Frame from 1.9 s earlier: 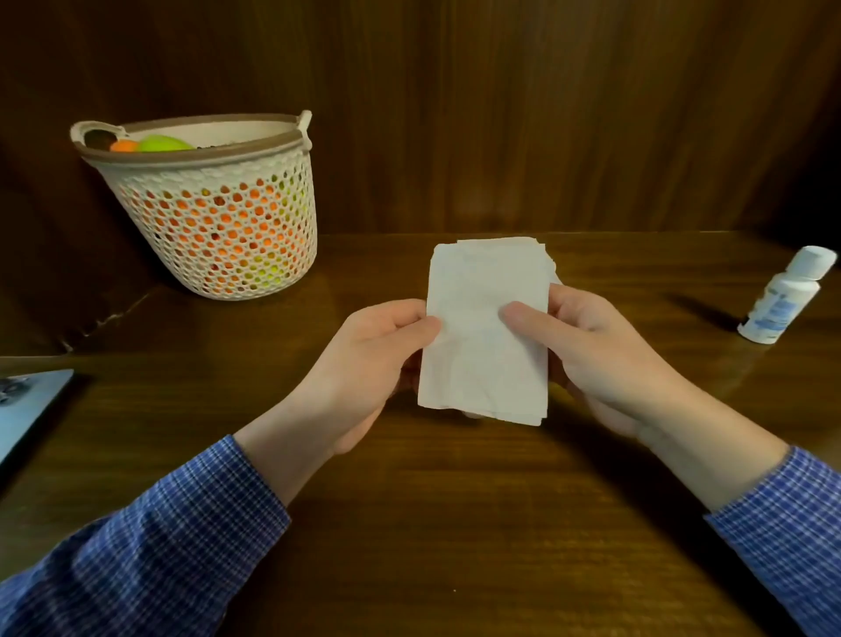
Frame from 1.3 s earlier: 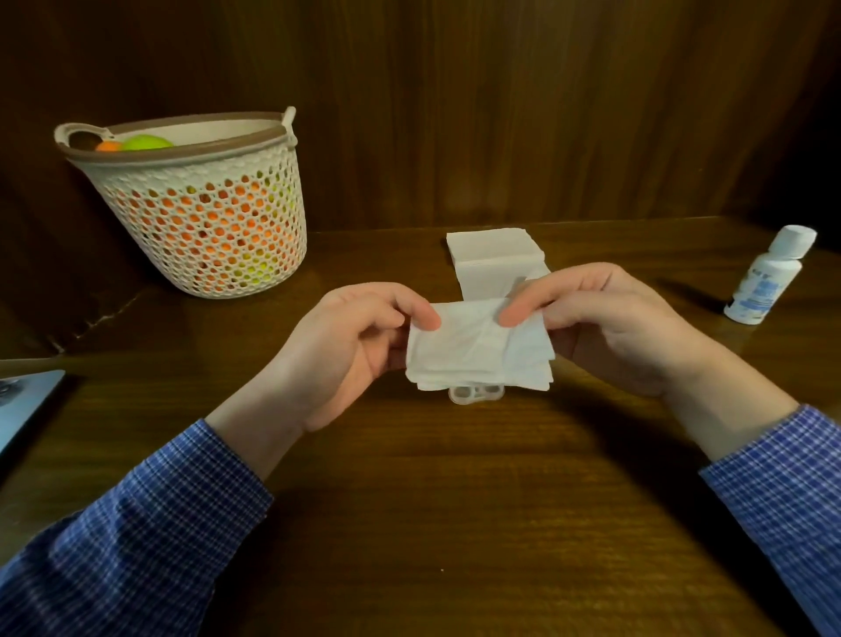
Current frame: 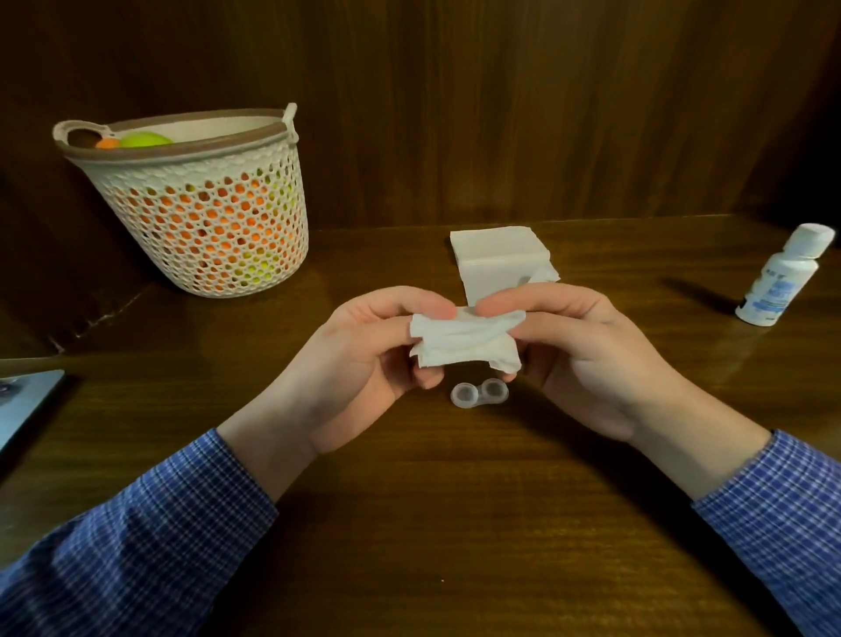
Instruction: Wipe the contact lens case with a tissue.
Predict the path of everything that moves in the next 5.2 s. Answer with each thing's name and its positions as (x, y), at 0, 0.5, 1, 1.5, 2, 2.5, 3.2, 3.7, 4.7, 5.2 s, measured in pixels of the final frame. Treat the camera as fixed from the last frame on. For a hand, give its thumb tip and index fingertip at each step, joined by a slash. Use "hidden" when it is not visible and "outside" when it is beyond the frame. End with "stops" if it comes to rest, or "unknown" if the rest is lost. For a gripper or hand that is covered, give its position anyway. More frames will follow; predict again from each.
folded white tissue: (467, 339) (468, 337) (464, 350) (520, 296) (574, 324) (596, 306) stops
clear two-well contact lens case: (480, 393) (480, 393) (480, 393) (480, 393) (481, 394) (476, 386) outside hidden outside outside
left hand: (435, 326)/(464, 322) (448, 340)/(437, 300) (456, 360)/(455, 343) (446, 366)/(444, 331) (479, 399)/(478, 338) (474, 392)/(465, 330) outside unknown
right hand: (492, 321)/(472, 312) (479, 341)/(475, 331) (476, 347)/(473, 331) (535, 294)/(539, 274) (582, 317)/(603, 322) (500, 339)/(503, 310) outside unknown

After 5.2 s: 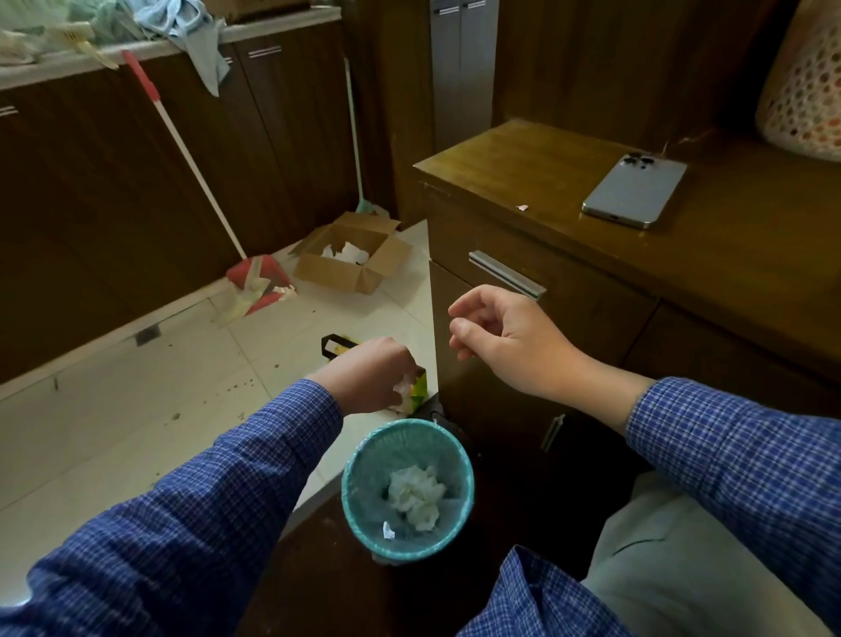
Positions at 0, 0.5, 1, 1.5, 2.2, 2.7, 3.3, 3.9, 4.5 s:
clear two-well contact lens case: (403, 389) (666, 191) outside outside outside outside stops
left hand: (403, 394)/(414, 382) (655, 192)/(639, 174) outside outside outside outside outside outside outside
right hand: (452, 321)/(449, 316) (664, 236)/(688, 173) outside outside outside outside outside outside outside

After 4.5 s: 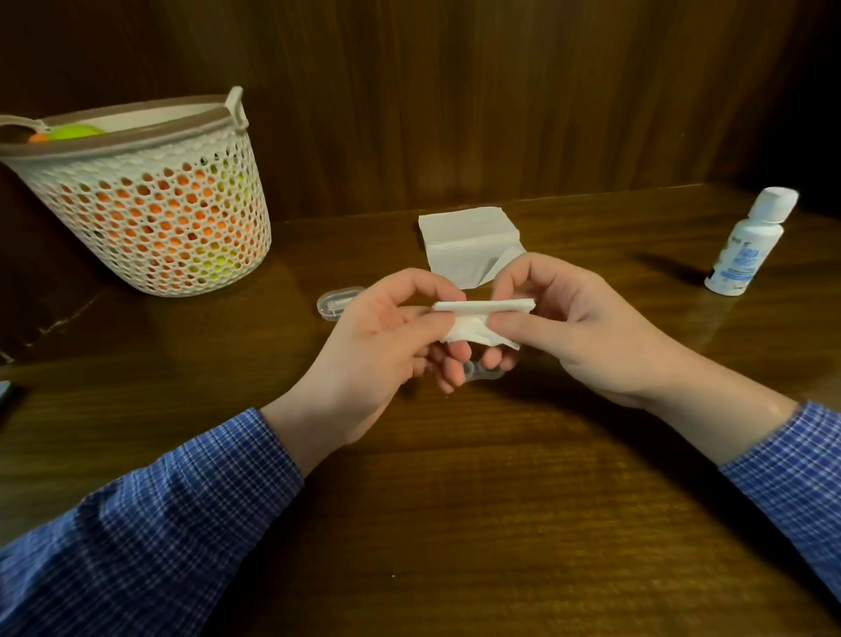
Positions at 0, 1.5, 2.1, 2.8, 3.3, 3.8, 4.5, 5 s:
folded white tissue: (478, 320) (514, 352) (510, 334) (508, 339) (518, 368) (516, 321) (483, 337) (507, 361)
clear two-well contact lens case: (481, 372) (471, 365) (462, 341) (465, 347) (474, 354) (481, 338) (467, 353) (465, 364)
left hand: (444, 315)/(464, 305) (475, 378)/(489, 351) (478, 363)/(486, 329) (478, 369)/(487, 338) (487, 370)/(492, 336) (474, 330)/(486, 305) (462, 334)/(483, 318) (470, 338)/(478, 316)
right hand: (492, 320)/(491, 313) (487, 359)/(489, 365) (476, 338)/(479, 340) (476, 351)/(478, 345) (480, 365)/(494, 367) (487, 321)/(499, 331) (476, 323)/(481, 332) (467, 332)/(474, 344)

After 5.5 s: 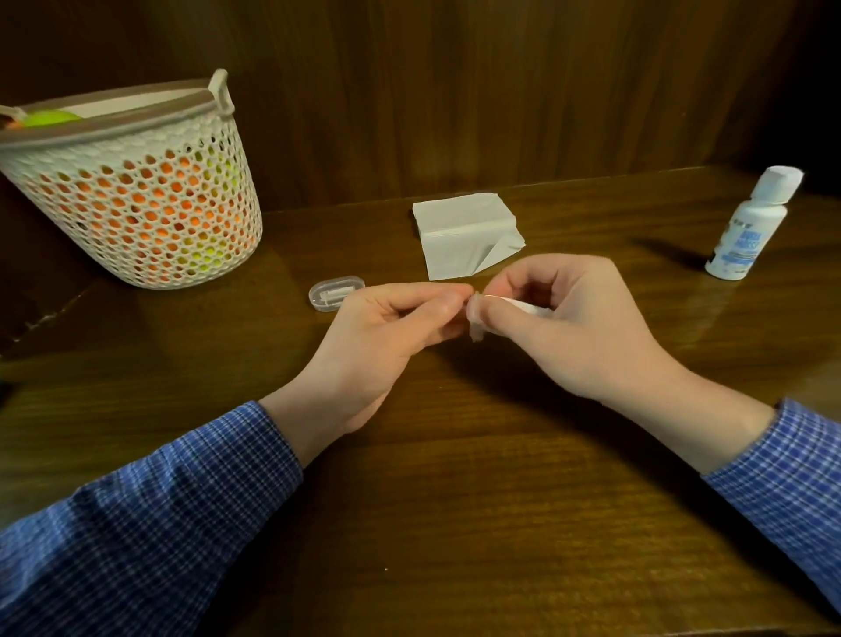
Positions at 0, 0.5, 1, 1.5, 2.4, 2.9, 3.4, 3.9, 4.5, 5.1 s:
folded white tissue: (520, 306) (512, 325) (503, 343) (511, 317) (511, 322) (524, 291) (517, 304) (520, 315) (512, 333) (500, 300)
clear two-well contact lens case: (474, 318) (467, 314) (473, 291) (467, 300) (469, 311) (458, 308) (471, 330) (467, 333) (476, 323) (463, 311)
left hand: (449, 300)/(474, 294) (456, 328)/(479, 326) (460, 320)/(472, 294) (454, 329)/(469, 301) (461, 343)/(476, 326) (454, 323)/(462, 280) (463, 337)/(493, 306) (463, 335)/(490, 330) (471, 341)/(489, 295) (454, 327)/(474, 297)
right hand: (473, 303)/(478, 320) (463, 322)/(461, 316) (460, 315)/(457, 324) (460, 319)/(470, 317) (457, 333)/(476, 302) (482, 289)/(505, 254) (468, 303)/(488, 272) (472, 315)/(484, 279) (465, 310)/(479, 319) (488, 296)/(486, 279)

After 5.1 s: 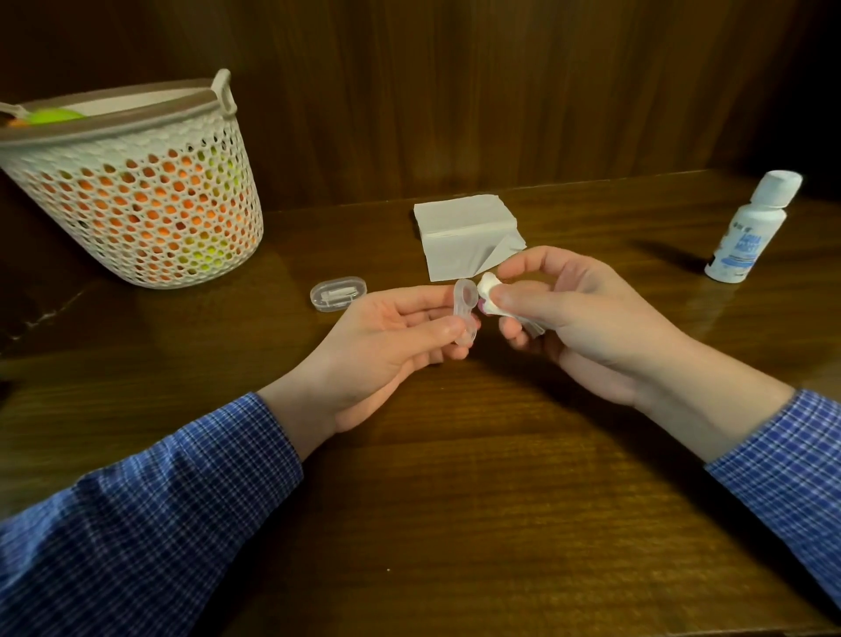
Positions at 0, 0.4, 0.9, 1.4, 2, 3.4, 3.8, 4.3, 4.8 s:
folded white tissue: (502, 301) (534, 286) (517, 282) (501, 284) (489, 320) (489, 307) (506, 325) (514, 321) (505, 329)
clear two-well contact lens case: (465, 311) (463, 315) (463, 316) (466, 321) (472, 340) (478, 326) (467, 338) (471, 329) (471, 314)
left hand: (457, 328)/(476, 298) (459, 329)/(475, 298) (456, 328)/(478, 303) (460, 329)/(481, 295) (471, 352)/(500, 313) (468, 332)/(489, 289) (458, 303)/(484, 336) (462, 314)/(489, 310) (461, 304)/(484, 319)
right hand: (491, 298)/(488, 280) (510, 265)/(499, 264) (509, 296)/(484, 272) (496, 288)/(488, 272) (472, 322)/(483, 319) (479, 304)/(490, 307) (467, 321)/(473, 319) (464, 309)/(479, 314) (462, 327)/(471, 326)

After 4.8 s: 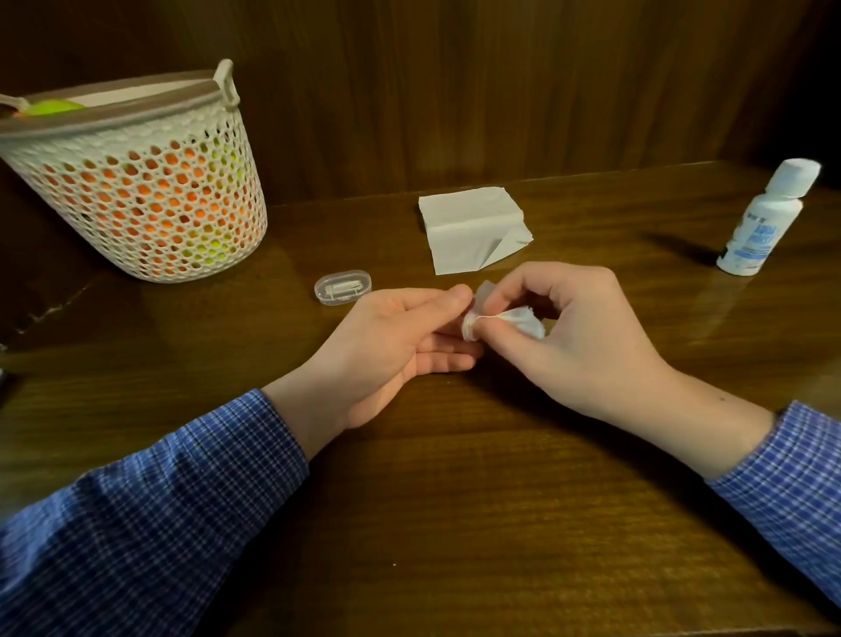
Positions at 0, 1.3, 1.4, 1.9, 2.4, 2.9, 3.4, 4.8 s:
folded white tissue: (513, 322) (521, 320) (519, 324) (534, 296) (537, 292) (522, 281) (522, 290) (536, 325)
clear two-well contact lens case: (477, 307) (480, 304) (482, 304) (451, 331) (475, 371) stops
pink lens case cap: (464, 300) (464, 300) (464, 300) (464, 300) (464, 300) (466, 289) (483, 294) (503, 307)
left hand: (467, 297)/(491, 312) (471, 327)/(486, 322) (469, 327)/(487, 322) (452, 332)/(462, 345) (460, 310)/(463, 305) (471, 297)/(478, 283) (484, 311)/(501, 267) (496, 311)/(503, 277)
right hand: (468, 320)/(477, 318) (472, 322)/(486, 323) (472, 320)/(488, 325) (507, 292)/(505, 296) (521, 280)/(516, 282) (504, 282)/(499, 281) (486, 293)/(488, 294) (492, 316)/(489, 316)

